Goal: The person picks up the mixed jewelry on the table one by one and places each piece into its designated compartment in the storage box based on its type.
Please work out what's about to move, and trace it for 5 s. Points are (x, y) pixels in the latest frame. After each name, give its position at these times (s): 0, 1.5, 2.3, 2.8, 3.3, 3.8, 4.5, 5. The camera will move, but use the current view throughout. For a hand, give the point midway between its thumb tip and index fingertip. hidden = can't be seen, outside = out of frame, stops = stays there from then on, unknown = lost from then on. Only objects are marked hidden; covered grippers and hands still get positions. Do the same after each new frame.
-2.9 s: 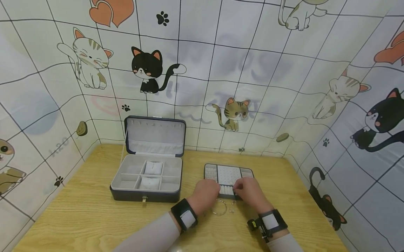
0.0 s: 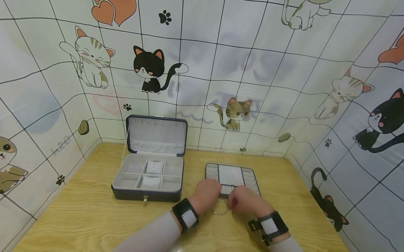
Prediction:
small earring: hidden hidden hidden hidden hidden hidden (236, 193) (241, 185)
right hand: (235, 211) (234, 212) (236, 211) (237, 211) (237, 207) (240, 200) (241, 192) (244, 182)

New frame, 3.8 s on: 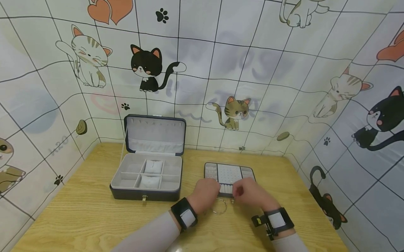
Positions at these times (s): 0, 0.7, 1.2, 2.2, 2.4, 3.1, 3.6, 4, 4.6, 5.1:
small earring: hidden (235, 192) (240, 184) (244, 179) (244, 179) (240, 180) (238, 181) stops
right hand: (239, 199) (240, 191) (243, 181) (248, 178) (248, 178) (244, 182) (242, 181) stops

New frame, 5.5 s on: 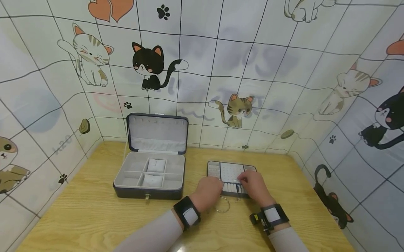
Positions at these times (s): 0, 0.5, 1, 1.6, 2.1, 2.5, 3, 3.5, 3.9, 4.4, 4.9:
right hand: (242, 181) (242, 180) (242, 180) (243, 179) (244, 182) (242, 185) (241, 192) (239, 197) stops

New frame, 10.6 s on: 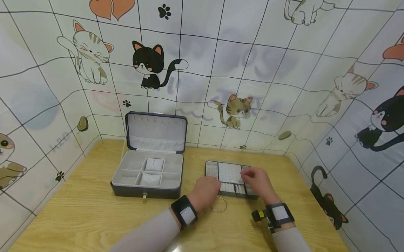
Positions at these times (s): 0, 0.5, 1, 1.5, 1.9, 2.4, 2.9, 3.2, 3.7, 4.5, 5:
right hand: (244, 175) (247, 172) (245, 175) (243, 176) (242, 177) (241, 177) (240, 177) (240, 177) (244, 174) (242, 175) (235, 183)

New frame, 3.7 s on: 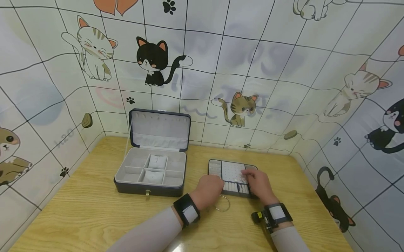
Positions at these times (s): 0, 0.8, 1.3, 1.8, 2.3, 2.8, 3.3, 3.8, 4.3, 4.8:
thin silver bangle: (222, 203) (222, 203) (222, 203) (222, 203) (222, 203) (222, 203) (221, 205) (223, 204) (226, 201) (229, 198)
right hand: (248, 173) (246, 175) (239, 182) (235, 196) (231, 207) (231, 211) (230, 213) (231, 209) (233, 200) (238, 194)

